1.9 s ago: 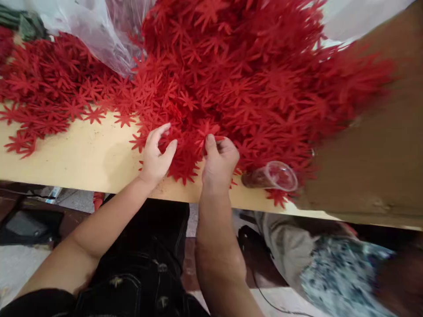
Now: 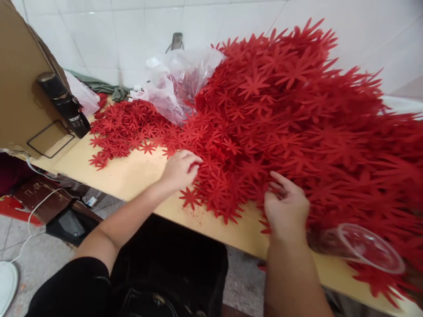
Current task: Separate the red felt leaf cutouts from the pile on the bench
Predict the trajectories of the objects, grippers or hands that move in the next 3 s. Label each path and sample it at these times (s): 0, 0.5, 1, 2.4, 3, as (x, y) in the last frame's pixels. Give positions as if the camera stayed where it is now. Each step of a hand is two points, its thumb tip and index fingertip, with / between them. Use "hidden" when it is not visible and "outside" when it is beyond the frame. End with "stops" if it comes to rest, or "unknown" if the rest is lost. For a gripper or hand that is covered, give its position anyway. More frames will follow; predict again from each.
small stack of red felt leaf cutouts: hidden hidden hidden (223, 173) (252, 200)
left hand: (194, 165)/(200, 162) (152, 134)/(149, 124) (161, 109)/(156, 101) (219, 165)/(239, 169) (248, 189)/(265, 194)

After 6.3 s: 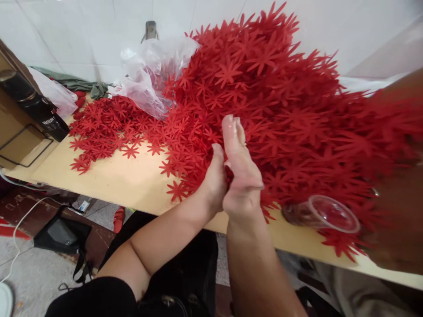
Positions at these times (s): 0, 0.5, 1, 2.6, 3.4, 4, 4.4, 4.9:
small stack of red felt leaf cutouts: hidden hidden hidden hidden hidden (203, 176) (210, 172) (218, 167)
right hand: (250, 187)/(229, 122) (213, 186)/(215, 146) (210, 184)/(208, 154) (220, 182)/(212, 144) (222, 174)/(227, 143) (207, 182)/(212, 154) (241, 163)/(225, 145) (232, 159)/(215, 158)

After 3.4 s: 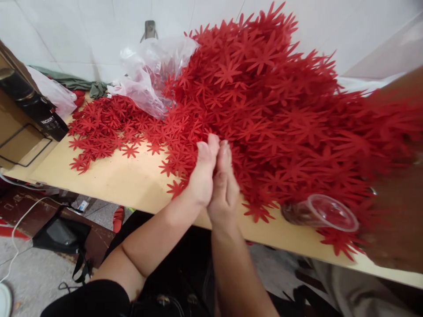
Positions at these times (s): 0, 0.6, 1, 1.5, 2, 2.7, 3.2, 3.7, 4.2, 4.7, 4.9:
small stack of red felt leaf cutouts: hidden (202, 175) (209, 171) (217, 166) (238, 159) (220, 149) (220, 148) (215, 149) (223, 156) (229, 150) (225, 151)
left hand: (202, 149)/(218, 136) (191, 147)/(207, 141) (214, 160)/(218, 150) (211, 149)/(220, 150) (235, 164)/(237, 150) (222, 153)/(212, 147) (220, 154)/(213, 149) (215, 151)/(208, 149) (219, 161)/(218, 155) (231, 158)/(224, 154) (224, 153)/(218, 155)
right hand: (222, 173)/(227, 142) (207, 181)/(212, 153) (241, 162)/(224, 144) (232, 158)/(214, 157) (269, 147)/(217, 147) (299, 209)/(320, 202) (342, 200)/(353, 199) (327, 196)/(346, 185) (221, 159)/(219, 159) (230, 153)/(222, 161) (229, 157)/(221, 163)

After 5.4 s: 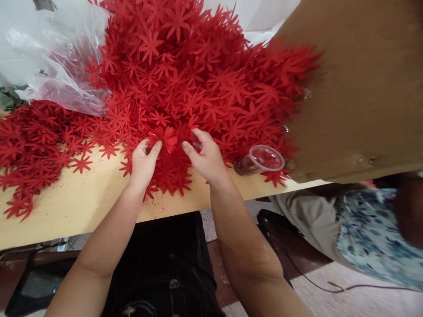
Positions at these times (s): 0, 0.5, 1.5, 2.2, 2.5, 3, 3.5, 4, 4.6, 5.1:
small stack of red felt leaf cutouts: (164, 139) (163, 144) (169, 145) (169, 144) (175, 145) (169, 148) (164, 143) (178, 145) (174, 148) (171, 145)
left hand: (163, 140)/(158, 141) (167, 145)/(166, 145) (170, 143)/(166, 144) (161, 139)/(158, 142) (174, 146)/(175, 142) (164, 139)/(157, 142) (156, 136)/(149, 139) (175, 148)/(173, 145) (172, 146)/(171, 142) (169, 143)/(166, 142)
right hand: (182, 143)/(185, 133) (165, 147)/(169, 131) (167, 152)/(165, 150) (186, 135)/(188, 154) (177, 143)/(179, 153) (175, 153)/(175, 155) (190, 140)/(192, 152) (182, 144)/(194, 140) (172, 148)/(178, 150) (181, 138)/(184, 143)

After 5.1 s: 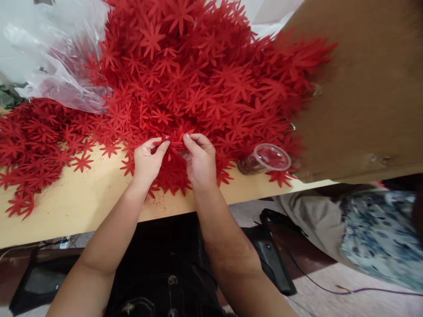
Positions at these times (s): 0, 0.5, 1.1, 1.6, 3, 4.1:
small stack of red felt leaf cutouts: (173, 144) (180, 144) (173, 143) (169, 140) (171, 140) (169, 136)
left hand: (170, 141)/(168, 140) (175, 145)/(172, 142) (169, 142)/(165, 140) (166, 139)/(161, 137) (164, 138)/(158, 138) (174, 141)/(174, 139)
right hand: (183, 136)/(186, 142) (193, 132)/(197, 135) (196, 132)/(198, 134) (177, 136)/(174, 138) (180, 133)/(181, 136) (177, 130)/(180, 146)

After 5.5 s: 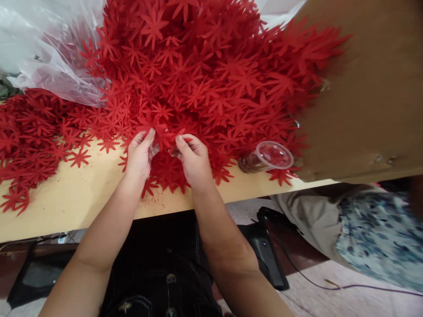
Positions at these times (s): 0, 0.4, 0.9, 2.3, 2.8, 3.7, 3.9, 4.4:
small stack of red felt leaf cutouts: (163, 137) (156, 131) (162, 135) (163, 135) (171, 135) (174, 137) stops
left hand: (155, 129)/(152, 133) (150, 127)/(152, 127) (157, 129)/(160, 128) (159, 131)/(154, 132) (167, 135)/(162, 135) (177, 141)/(172, 138) (169, 135)/(165, 135) (174, 138)/(169, 138)
right hand: (175, 137)/(175, 144) (180, 136)/(187, 121) (162, 150)/(161, 135) (182, 136)/(185, 143) (178, 133)/(178, 138) (175, 139)/(179, 141) (184, 137)/(188, 141) (196, 137)/(203, 133)

